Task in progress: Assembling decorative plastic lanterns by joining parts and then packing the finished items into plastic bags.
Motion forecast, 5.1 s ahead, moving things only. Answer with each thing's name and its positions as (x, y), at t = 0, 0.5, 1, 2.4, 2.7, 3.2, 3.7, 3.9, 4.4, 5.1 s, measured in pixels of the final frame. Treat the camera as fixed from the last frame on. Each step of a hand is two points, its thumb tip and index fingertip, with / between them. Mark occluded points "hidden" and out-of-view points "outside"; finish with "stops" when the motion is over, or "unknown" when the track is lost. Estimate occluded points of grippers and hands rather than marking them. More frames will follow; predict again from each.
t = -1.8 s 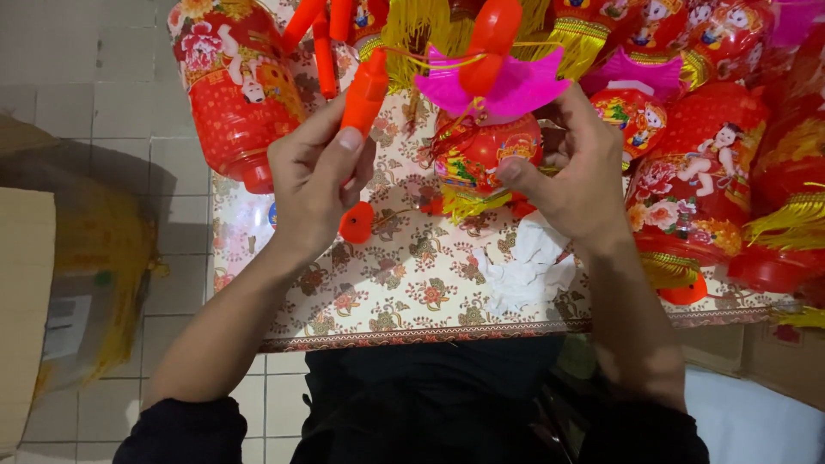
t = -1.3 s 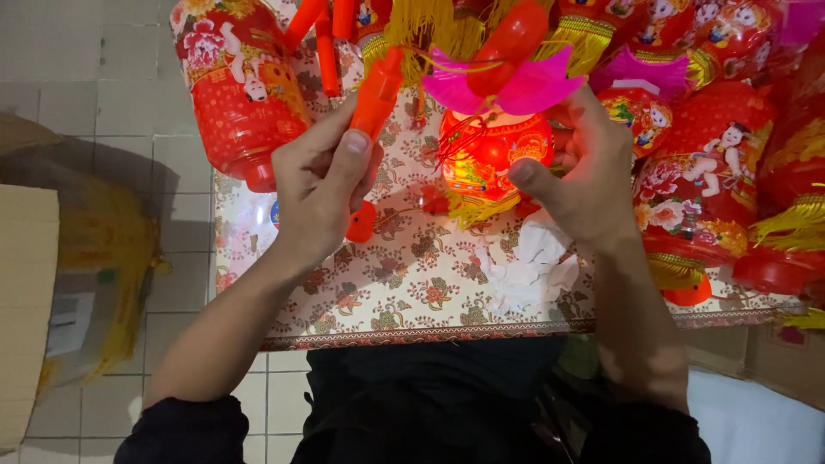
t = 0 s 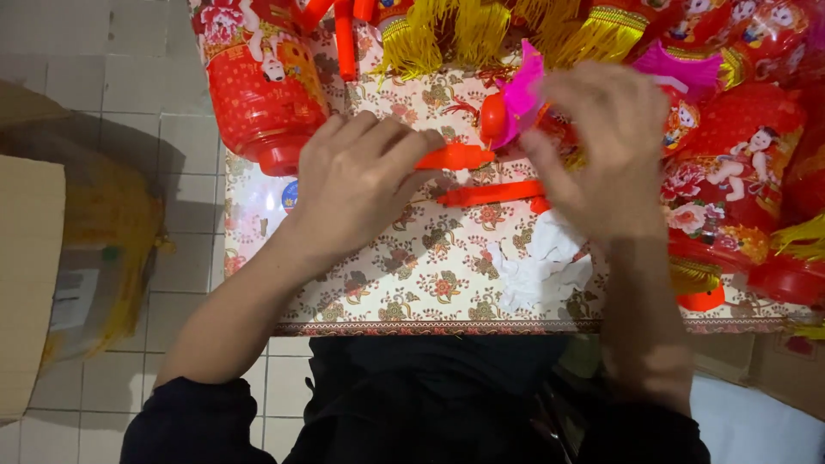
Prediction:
small red lantern with pink roof: (541, 113) (551, 99) (551, 99) (551, 99) (551, 99) (551, 99) (551, 99) (551, 99) (551, 99) (542, 128)
orange lantern handle tube: (425, 159) (448, 176) (445, 186) (435, 188) (444, 182) (465, 195) (466, 190) (461, 199) (470, 209) (495, 228)
orange handle cap: (477, 156) (485, 174) (478, 184) (472, 186) (489, 183) (503, 193) (507, 186) (499, 189) (509, 192) (551, 133)
left hand: (451, 167)/(432, 145) (459, 182)/(451, 158) (448, 194)/(441, 187) (452, 179)/(458, 178) (464, 198)/(455, 166) (474, 203)/(476, 194) (471, 205)/(474, 178) (457, 200)/(469, 195) (471, 203)/(483, 205) (490, 233)/(514, 221)
right hand: (532, 140)/(537, 94) (466, 181)/(477, 168) (456, 198)/(465, 173) (457, 186)/(465, 173) (459, 198)/(468, 168) (484, 214)/(483, 184) (487, 183)/(493, 178) (481, 193)/(492, 188) (485, 208)/(499, 194) (553, 130)/(545, 127)

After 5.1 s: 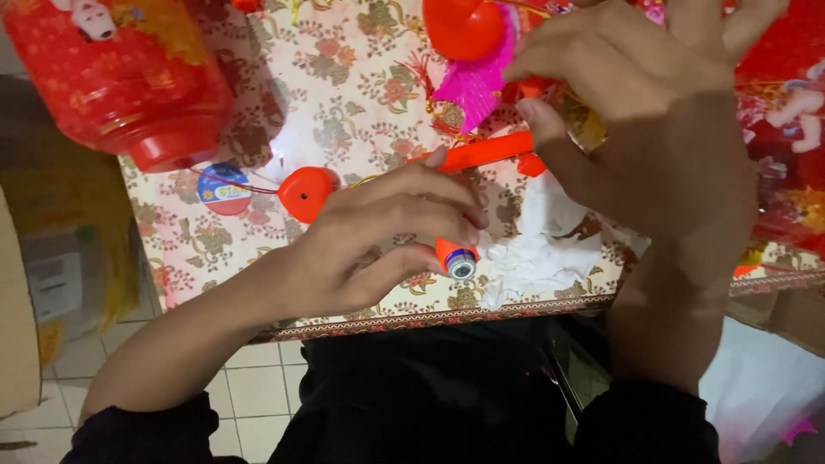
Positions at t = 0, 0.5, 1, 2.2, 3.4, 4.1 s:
small red lantern with pink roof: (522, 71) (500, 79) stops
orange lantern handle tube: (447, 254) (413, 199) (411, 207) (394, 196) (345, 108) (355, 226)
orange handle cap: (531, 86) hidden hidden (454, 186) stops
blue and white battery: (460, 264) (451, 195) (457, 210) (462, 221) stops
left hand: (439, 265)/(475, 239) (432, 216)/(457, 177) (449, 234)/(440, 181) (401, 198)/(414, 170) (373, 126)/(360, 97) (426, 205)/(443, 223)
right hand: (536, 79)/(523, 76) (501, 83)/(495, 75) (444, 221)/(456, 201) (464, 244)/(477, 239) (487, 126)/(463, 111) (474, 265)/(487, 228)

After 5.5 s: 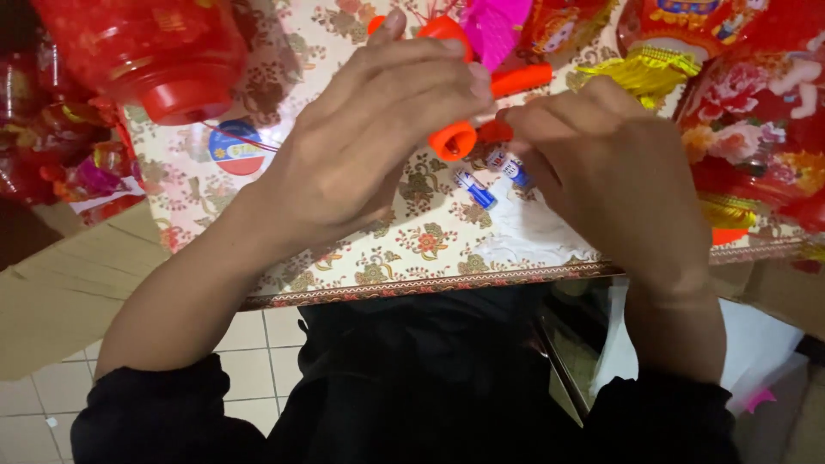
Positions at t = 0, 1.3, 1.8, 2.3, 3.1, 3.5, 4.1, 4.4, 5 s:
orange lantern handle tube: (441, 126) (470, 138) (466, 134) (460, 144) (454, 169) (454, 151) (453, 135) (459, 139) (450, 131)
orange handle cap: (494, 130) (523, 110) (520, 95) (558, 87) (521, 129) (520, 110) (527, 91) (521, 99) (509, 92)
left hand: (430, 105)/(479, 96) (468, 148)/(485, 107) (459, 149)/(474, 112) (472, 162)/(487, 126) (485, 173)/(494, 143) (471, 138)/(489, 124) (460, 124)/(460, 111) (453, 144)/(465, 100) (459, 129)/(455, 111)
right hand: (518, 133)/(520, 138) (516, 122)/(521, 99) (512, 116)/(518, 118) (525, 128)/(510, 135) (530, 186)/(540, 146) (540, 147)/(546, 125) (561, 131)/(556, 106) (549, 138)/(550, 107) (513, 136)/(524, 116)

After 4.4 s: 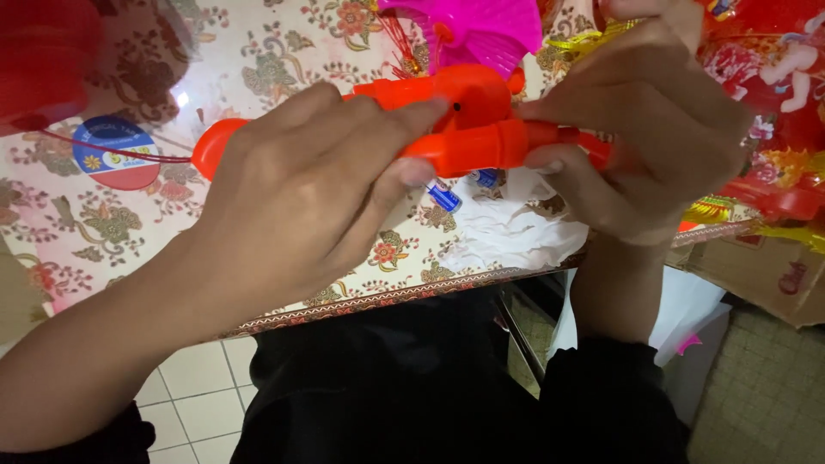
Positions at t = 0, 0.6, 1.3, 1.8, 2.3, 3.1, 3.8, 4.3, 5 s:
small red lantern with pink roof: (487, 26) (487, 26) (532, 24) (554, 21) (596, 34) (603, 77) (611, 126) (478, 115) (508, 171)
orange lantern handle tube: (425, 153) (415, 144) (370, 92) (323, 97) (327, 84) (283, 73) (420, 153) (370, 142) (422, 178)
orange handle cap: (526, 139) (502, 142) (479, 86) (343, 45) outside outside (397, 28) (313, 15) (399, 102)
crumpled white tissue: (516, 228) (516, 228) (516, 228) (516, 228) (516, 228) (516, 228) (516, 228) (516, 228) (558, 202)
left hand: (421, 167)/(432, 103) (428, 151)/(420, 120) (377, 125)/(379, 52) (349, 126)/(359, 66) (344, 54)/outside (324, 17)/outside (419, 132)/(438, 80) (460, 192)/(384, 8) (495, 240)/(480, 117)
right hand: (537, 153)/(533, 107) (494, 150)/(502, 117) (575, 38)/outside (509, 5)/outside (681, 31)/(686, 55) unknown

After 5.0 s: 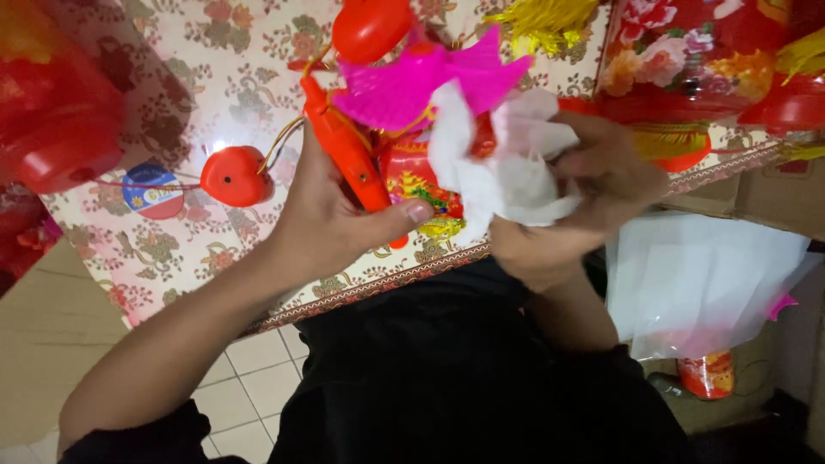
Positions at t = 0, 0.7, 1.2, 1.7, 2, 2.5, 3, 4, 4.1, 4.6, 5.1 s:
small red lantern with pink roof: (432, 139) (434, 138) (449, 150) (466, 152) (460, 160) (456, 168) (465, 173) (462, 141) (470, 145) (400, 126) (271, 51)
orange lantern handle tube: (353, 157) (355, 172) (359, 176) (353, 175) (363, 180) (344, 181) (361, 199) (330, 160) (326, 159) (279, 153) (148, 106)
orange handle cap: (316, 98) (308, 115) (329, 136) (330, 152) (342, 154) (308, 148) (337, 179) (315, 129) (313, 124) (233, 114) (19, 34)
crumpled white tissue: (503, 161) (520, 138) (516, 190) (510, 201) (551, 168) (544, 160) (552, 171) (537, 158) (535, 182) (526, 117) (450, 126)
left hand: (432, 201)/(392, 97) (437, 201)/(402, 104) (437, 229)/(428, 144) (403, 188)/(371, 162) (407, 200)/(389, 156) (416, 231)/(371, 166) (421, 225)/(382, 179) (403, 181)/(383, 124) (392, 176)/(370, 133) (366, 169)/(310, 140) (204, 71)/(165, 43)
right hand: (554, 170)/(636, 193) (578, 126)/(592, 103) (519, 224)/(534, 112) (508, 183)/(513, 172) (541, 168)/(541, 162) (505, 168)/(552, 148) (523, 186)/(529, 165) (481, 176)/(514, 165) (536, 154)/(535, 151) (536, 112)/(549, 104) (415, 169)/(467, 47)

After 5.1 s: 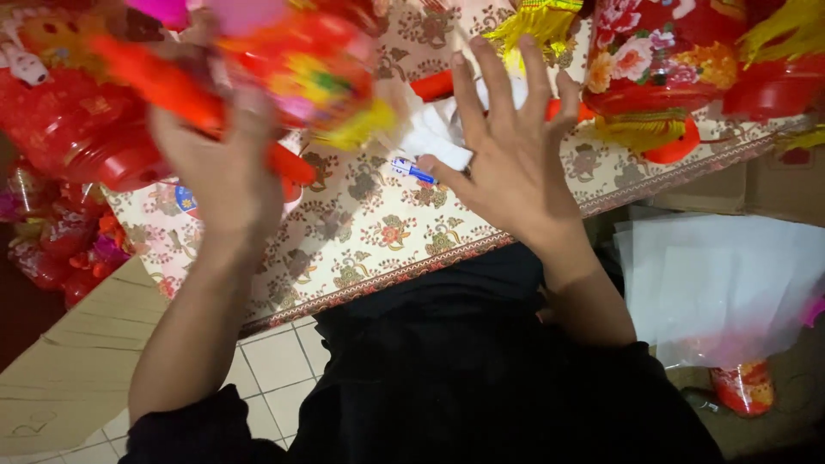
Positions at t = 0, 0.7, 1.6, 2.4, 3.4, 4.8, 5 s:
small red lantern with pink roof: (299, 64) (216, 51) (364, 109) (723, 285) (715, 276) (356, 283) (299, 282)
orange lantern handle tube: (206, 110) (135, 117) (252, 146) (671, 253) (663, 245) (272, 301) (217, 318)
orange handle cap: (122, 58) outside (168, 43) (688, 231) (679, 223) (236, 284) (176, 308)
crumpled white tissue: (451, 126) (424, 40) (447, 39) hidden hidden hidden hidden
clear plastic bag: (722, 286) (722, 286) (722, 286) (771, 322) (740, 302) (486, 261) (472, 236)
left hand: (249, 80)/(219, 63) (126, 88)/(61, 5) (304, 131)/(273, 148) (706, 271)/(699, 234) (696, 261)/(683, 256) (328, 317)/(311, 297) (264, 329)/(248, 268)
right hand: (422, 167)/(462, 57) outside/(502, 16) (473, 97)/(470, 60) (719, 286)/(728, 263) (746, 272)/(744, 276) (457, 273)/(433, 251) (566, 238)/(548, 242)

